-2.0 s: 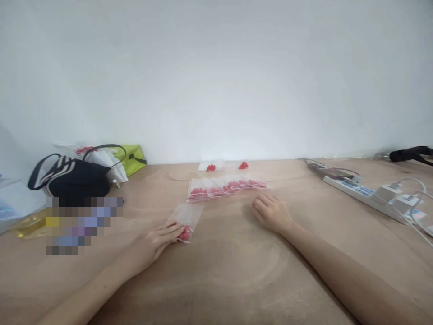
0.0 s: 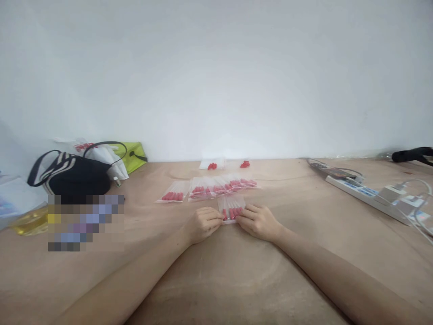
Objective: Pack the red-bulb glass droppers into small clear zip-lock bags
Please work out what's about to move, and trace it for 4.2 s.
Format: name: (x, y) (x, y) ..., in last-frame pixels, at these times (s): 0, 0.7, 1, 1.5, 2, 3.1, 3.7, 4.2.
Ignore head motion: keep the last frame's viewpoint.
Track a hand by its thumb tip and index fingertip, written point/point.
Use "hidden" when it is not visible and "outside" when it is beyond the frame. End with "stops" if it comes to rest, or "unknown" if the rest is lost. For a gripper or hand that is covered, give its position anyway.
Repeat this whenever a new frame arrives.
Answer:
clear zip bag of red droppers: (231, 209) (229, 208) (233, 208) (232, 208) (227, 216) (179, 190) stops
clear zip bag of red droppers: (248, 181) (248, 181) (248, 181) (248, 181) (248, 181) (248, 196) (232, 209) (232, 207)
left hand: (223, 222)/(227, 225) (222, 219)/(228, 223) (221, 219)/(226, 224) (218, 218)/(221, 222) (226, 224)/(223, 213) (212, 211)/(219, 201) (224, 222)/(233, 218) (223, 221)/(229, 221)
right hand: (239, 221)/(240, 223) (230, 219)/(233, 223) (246, 218)/(248, 221) (242, 223)/(236, 211) (238, 240)/(226, 226) (252, 209)/(245, 208) (239, 219)/(231, 218) (240, 218)/(239, 220)

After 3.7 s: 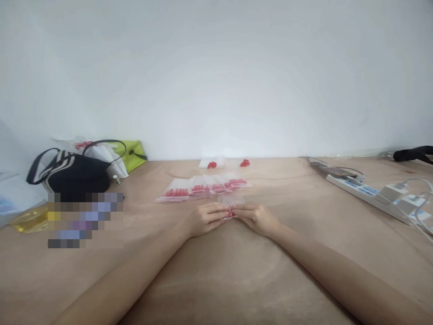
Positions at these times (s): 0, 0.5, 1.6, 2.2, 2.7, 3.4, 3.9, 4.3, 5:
clear zip bag of red droppers: (231, 208) (230, 206) (228, 205) (230, 205) (228, 205) (227, 203) (223, 211) (218, 219) (180, 186)
left hand: (223, 221)/(232, 217) (222, 220)/(228, 220) (219, 214)/(221, 217) (229, 215)/(232, 215) (224, 213)/(227, 215) (215, 213)/(216, 217) (214, 202)/(210, 196) (214, 217)/(213, 199) (190, 191)/(190, 187)
right hand: (237, 218)/(229, 217) (238, 217)/(238, 219) (235, 213)/(237, 216) (232, 216)/(233, 217) (239, 216)/(237, 219) (245, 214)/(243, 218) (244, 216)/(240, 221) (238, 223)/(241, 222) (248, 185)/(244, 186)

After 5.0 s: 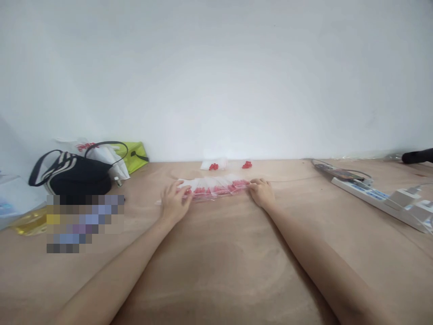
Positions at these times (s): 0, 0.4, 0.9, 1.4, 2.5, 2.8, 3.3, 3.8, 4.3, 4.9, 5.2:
clear zip bag of red droppers: (241, 183) (246, 189) (240, 222) (233, 203) (233, 203) (234, 204) (232, 204) (231, 202) (255, 190) (264, 188) (267, 189)
left hand: (192, 194)/(191, 189) (224, 209)/(227, 194) (221, 201)/(226, 191) (227, 216)/(230, 207) (224, 211)/(224, 212) (233, 213)/(235, 215) (227, 211)/(229, 213) (225, 212)/(219, 215) (219, 203)/(221, 200) (238, 192)/(241, 194) (233, 200)/(234, 203)
right hand: (251, 188)/(246, 188) (257, 197)/(256, 201) (253, 231)/(250, 236) (240, 210)/(240, 208) (247, 209)/(250, 216) (236, 212)/(238, 217) (242, 213)/(242, 217) (246, 212)/(248, 216) (261, 195)/(259, 198) (274, 192)/(276, 195) (270, 199)/(268, 194)

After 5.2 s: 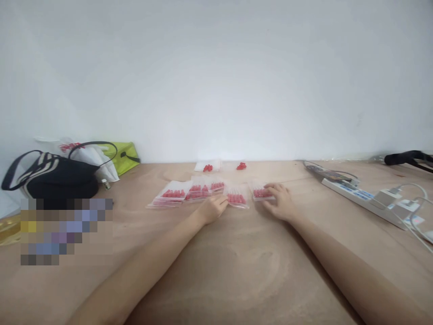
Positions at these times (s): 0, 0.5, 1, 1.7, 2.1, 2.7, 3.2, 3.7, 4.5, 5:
clear zip bag of red droppers: (236, 197) (227, 207) (230, 204) (228, 206) (226, 205) (226, 204) (239, 200) (262, 188) stops
clear zip bag of red droppers: (217, 184) (217, 184) (217, 184) (217, 184) (217, 184) (217, 184) (217, 184) (219, 184) (226, 201) (227, 199)
left hand: (227, 203)/(229, 205) (215, 217)/(218, 219) (219, 215)/(220, 219) (226, 219)/(227, 222) (221, 218)/(223, 220) (221, 215)/(211, 218) (210, 210)/(204, 213) (217, 190)/(218, 184) (220, 210)/(227, 206) (219, 210)/(225, 207)
right hand: (264, 201)/(262, 196) (238, 217)/(238, 220) (247, 209)/(245, 215) (230, 219)/(231, 222) (240, 215)/(238, 221) (244, 211)/(243, 218) (259, 202)/(255, 207) (275, 190)/(276, 192) (238, 217)/(236, 213) (247, 205)/(239, 207)

